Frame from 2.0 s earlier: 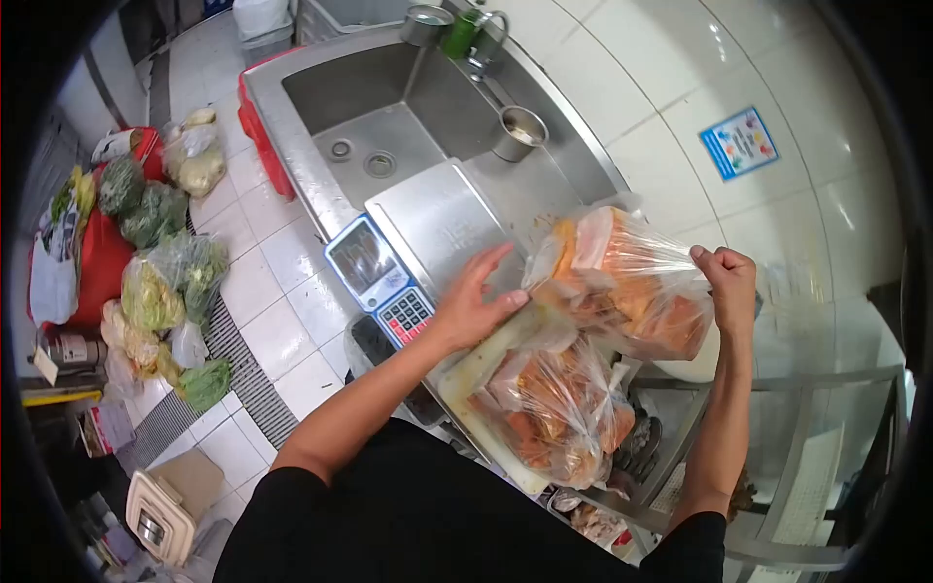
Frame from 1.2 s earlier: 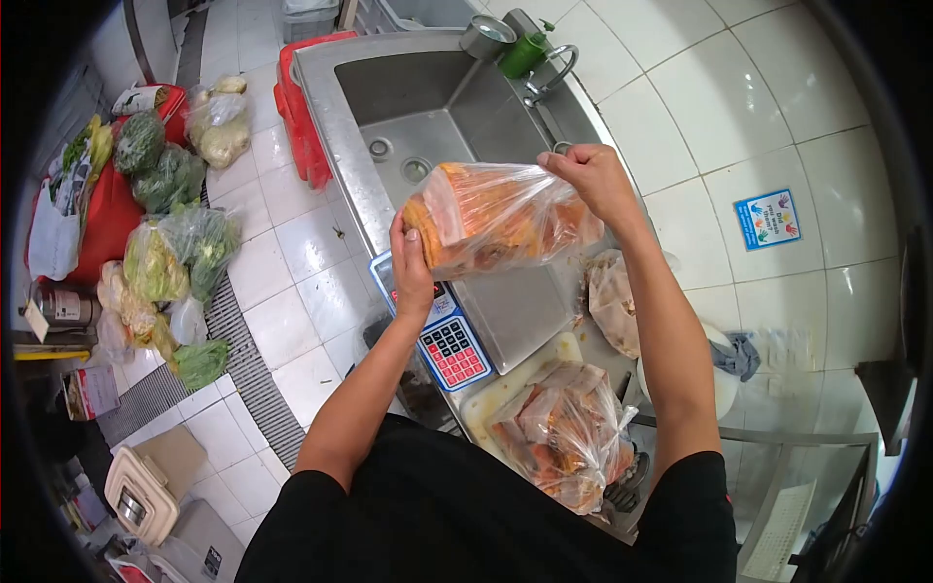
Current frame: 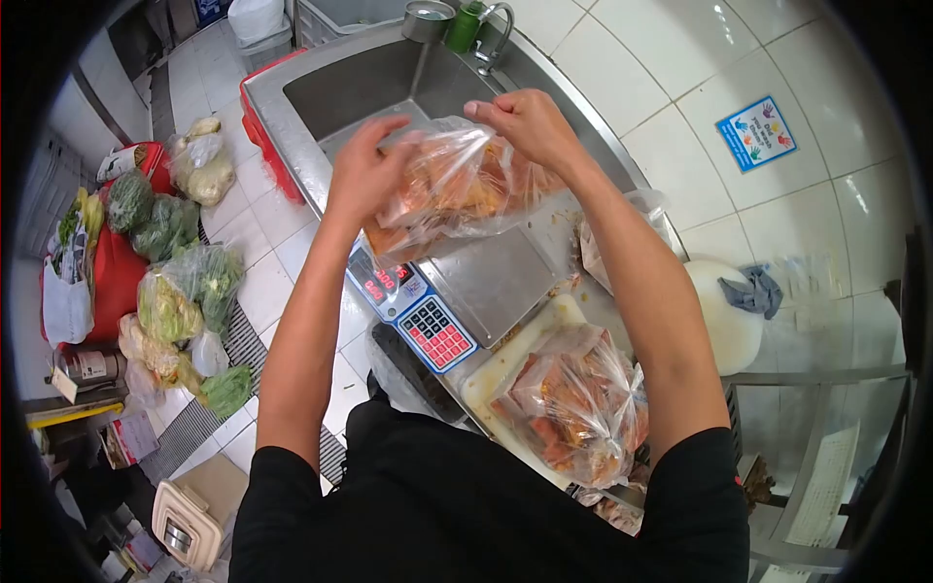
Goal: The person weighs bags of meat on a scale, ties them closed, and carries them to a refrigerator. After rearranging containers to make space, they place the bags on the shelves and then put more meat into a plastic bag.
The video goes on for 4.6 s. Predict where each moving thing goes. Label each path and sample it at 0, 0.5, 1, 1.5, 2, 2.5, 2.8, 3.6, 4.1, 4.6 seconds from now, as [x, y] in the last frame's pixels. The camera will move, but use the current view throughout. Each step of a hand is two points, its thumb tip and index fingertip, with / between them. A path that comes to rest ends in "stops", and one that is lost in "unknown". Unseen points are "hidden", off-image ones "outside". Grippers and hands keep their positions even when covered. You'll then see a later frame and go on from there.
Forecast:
tied clear bag of roast pork: [459, 189] [489, 204] [513, 203] [519, 195] [513, 191] [536, 180] [514, 172] [531, 180] [536, 188] [558, 208]
tied clear bag of roast pork: [593, 372] [593, 372] [581, 369] [589, 373] [625, 348] [513, 262] [480, 251] [474, 254] [482, 260] [459, 271]
left hand: [414, 131]/[406, 126] [516, 133]/[511, 142] [546, 132]/[537, 141] [551, 127]/[539, 136] [552, 132]/[538, 139] [586, 146]/[575, 154] [572, 162]/[562, 166] [562, 185]/[552, 176] [571, 172]/[551, 167] [564, 207]/[545, 191]
right hand: [472, 111]/[505, 134] [639, 302]/[643, 310] [631, 396]/[634, 389] [641, 383]/[643, 392] [695, 352]/[697, 367] [594, 243]/[604, 255] [538, 204]/[548, 210] [533, 234]/[537, 231] [553, 229]/[557, 232] [510, 258]/[520, 251]

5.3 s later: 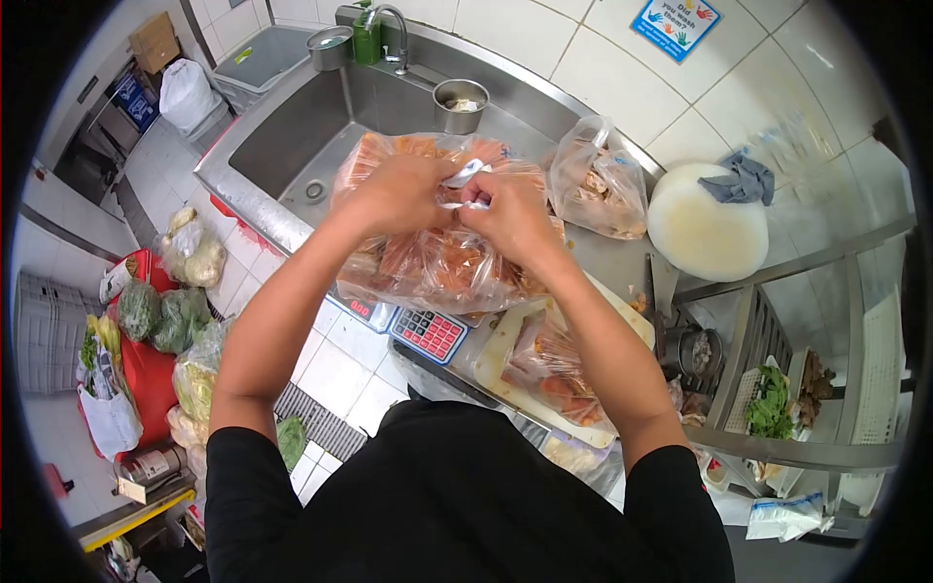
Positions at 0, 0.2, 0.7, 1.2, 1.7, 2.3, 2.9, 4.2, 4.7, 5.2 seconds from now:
tied clear bag of roast pork: [437, 153] [429, 152] [444, 147] [394, 191] [418, 146] [421, 142] [423, 142] [431, 151] stops
tied clear bag of roast pork: [445, 262] [452, 263] [442, 249] [440, 261] [419, 245] [427, 245] [420, 245] [407, 269] stops
tied clear bag of pork belly chunks: [554, 367] [554, 367] [554, 367] [554, 367] [554, 367] [554, 367] [554, 367] [577, 376] [612, 385] [680, 247]
left hand: [445, 217]/[454, 182] [443, 207]/[450, 184] [453, 181]/[463, 172] [453, 155]/[464, 147] [406, 289]/[376, 275] [406, 308]/[382, 289] [381, 301]/[337, 273] [412, 344]/[420, 335] [546, 429]/[543, 399] [492, 324]/[571, 256]
right hand: [466, 215]/[475, 204] [477, 216]/[484, 195] [481, 210]/[478, 171] [474, 165]/[476, 159] [445, 175]/[451, 164] [454, 207]/[463, 172] [453, 218]/[464, 166] [618, 380]/[623, 381] [685, 397]/[691, 408] unknown

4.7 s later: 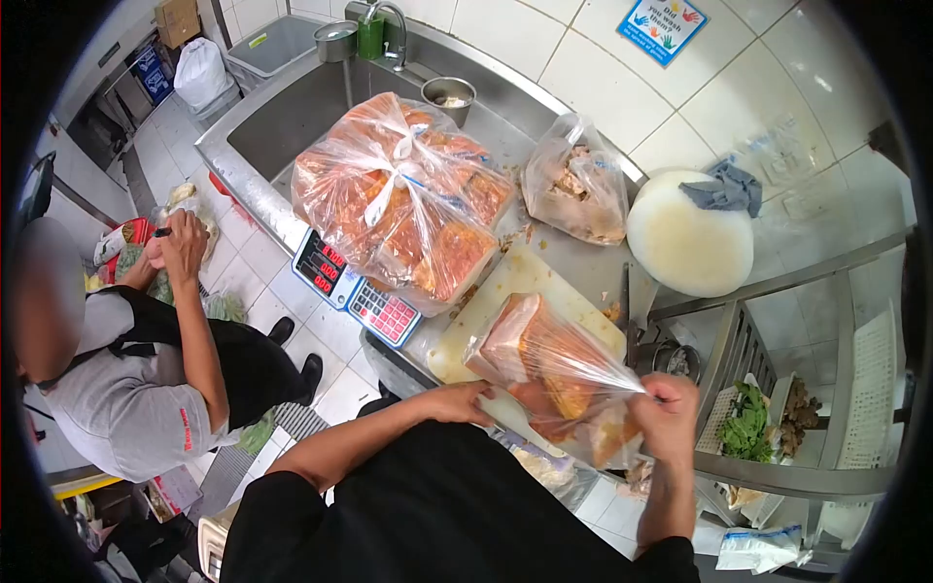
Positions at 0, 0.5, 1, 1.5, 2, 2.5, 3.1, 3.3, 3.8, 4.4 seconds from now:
tied clear bag of pork belly chunks: [554, 376] [558, 164] [384, 111] [399, 147] [410, 157] [409, 158] [428, 166] [427, 163] [439, 156] [439, 156]
left hand: [492, 424]/[494, 395] [389, 266]/[489, 213] [246, 126]/[311, 90] [283, 127]/[322, 114] [321, 132]/[330, 146] [301, 164]/[312, 172] [266, 291]/[274, 283] [271, 298]/[280, 290] [315, 320]/[315, 297] [330, 292]/[323, 268]

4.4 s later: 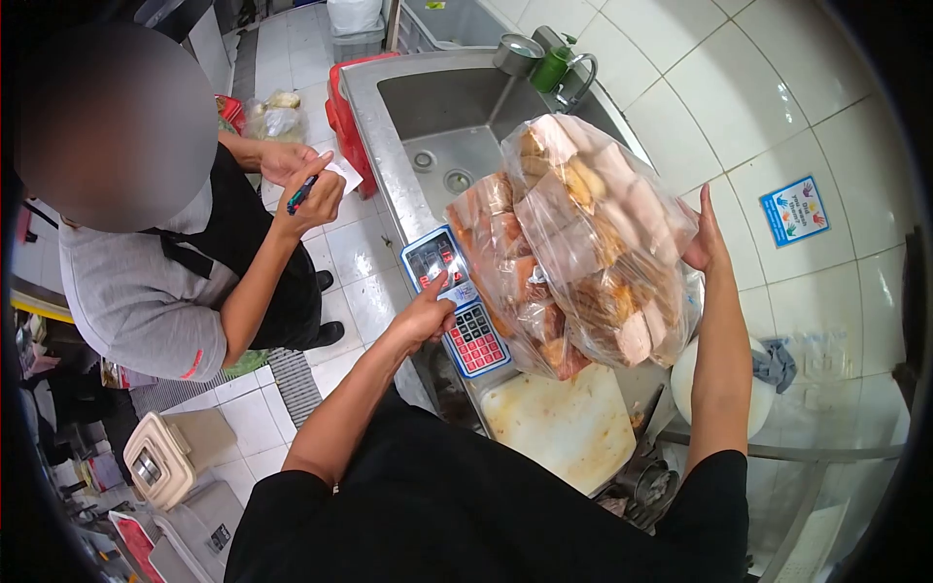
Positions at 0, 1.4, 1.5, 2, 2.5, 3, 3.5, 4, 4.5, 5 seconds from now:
tied clear bag of pork belly chunks: [598, 240] [580, 234] [580, 235] [581, 237] [585, 234] [593, 237] [602, 237] [708, 342] [590, 450] [574, 451]
left hand: [452, 307]/[446, 276] [454, 275]/[464, 272] [465, 279]/[477, 275] [531, 268]/[512, 220] [549, 211]/[513, 195] [557, 184]/[536, 186] [535, 187]/[564, 186] [632, 342]/[644, 320] [565, 425]/[566, 432] [620, 463]/[647, 448]
right hand: [710, 186]/[663, 196] [688, 199]/[664, 211] [691, 194]/[668, 203] [674, 192]/[654, 201] [658, 196]/[644, 199] [672, 186]/[662, 189] [729, 183]/[713, 192] [851, 375]/[839, 390] [668, 472]/[664, 486] [633, 460]/[623, 469]

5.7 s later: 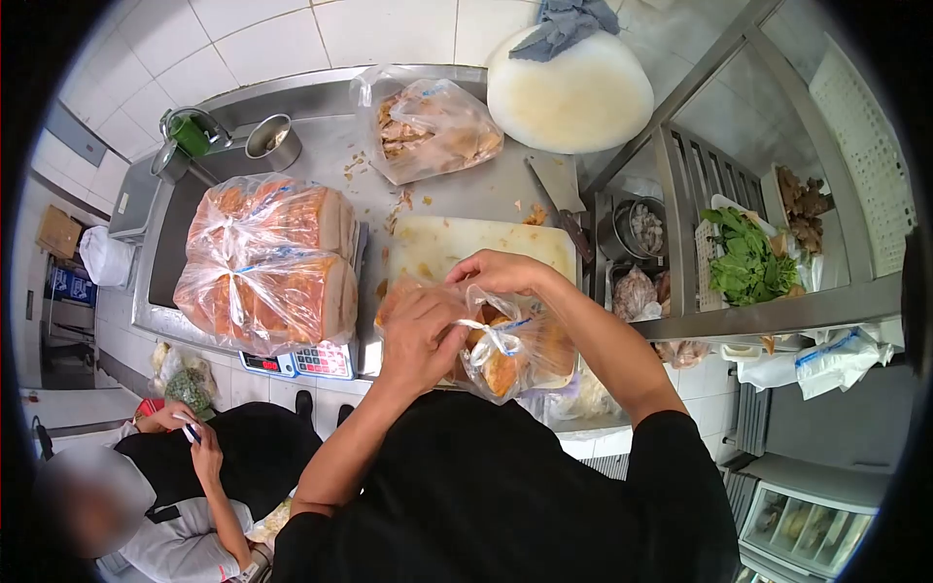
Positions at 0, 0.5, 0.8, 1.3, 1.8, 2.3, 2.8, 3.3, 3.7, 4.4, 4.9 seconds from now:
tied clear bag of roast pork: [271, 216] [271, 216] [271, 216] [271, 216] [251, 216] [271, 211] [377, 164] [519, 181] [515, 194] [505, 184] [493, 178]
tied clear bag of roast pork: [265, 299] [265, 299] [265, 299] [265, 299] [271, 299] [275, 304] [285, 258] [415, 206] [507, 255] [488, 246] [488, 246]
left hand: [461, 328]/[461, 318] [472, 332]/[467, 329] [469, 301]/[462, 296] [461, 324]/[457, 311] [218, 285]/[215, 267] [222, 286]/[218, 284] [231, 200]/[215, 221] [394, 155]/[388, 154] [522, 222]/[512, 219] [468, 157]/[454, 146] [412, 77]/[408, 84]
right hand: [454, 288]/[449, 290] [483, 279]/[472, 270] [479, 289]/[465, 281] [462, 257]/[461, 254] [247, 211]/[254, 197] [199, 193]/[206, 196] [303, 113]/[312, 119] [502, 125]/[506, 133] [526, 153]/[526, 159] [504, 176]/[506, 171] [505, 193]/[508, 191]

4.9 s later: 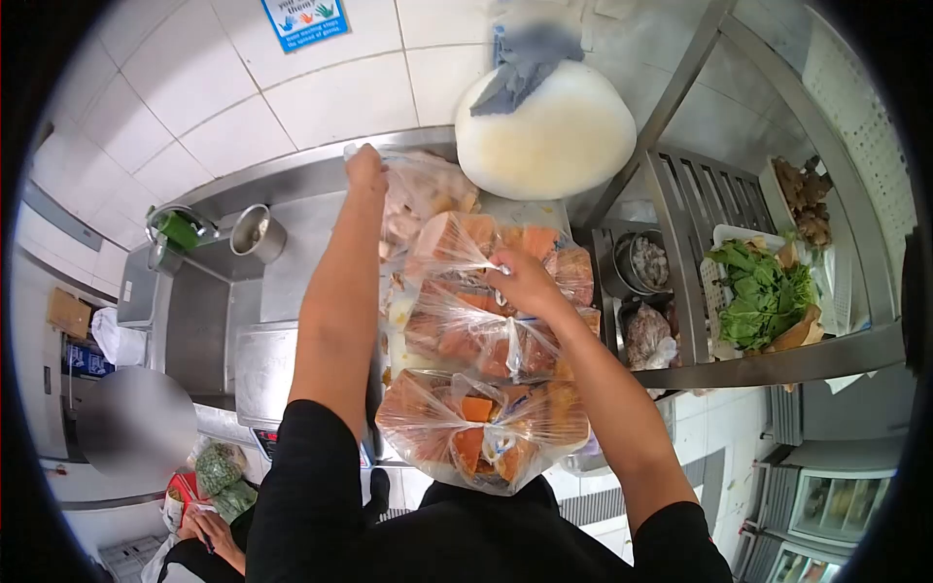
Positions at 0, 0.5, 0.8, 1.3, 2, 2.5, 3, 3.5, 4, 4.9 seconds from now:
open clear bag of meat scraps: [423, 197] [276, 196] [206, 308] [263, 388] [265, 388] [265, 387] [265, 387] [265, 387] [265, 387] [271, 272]
left hand: [378, 151]/[376, 159] [224, 34]/[220, 69] [105, 137]/[106, 180] [168, 297]/[179, 327] [188, 344]/[181, 348] [110, 415]/[114, 409] [386, 491]/[381, 494] [364, 507]/[370, 508] [183, 418]/[116, 405] [182, 133]/[195, 142]

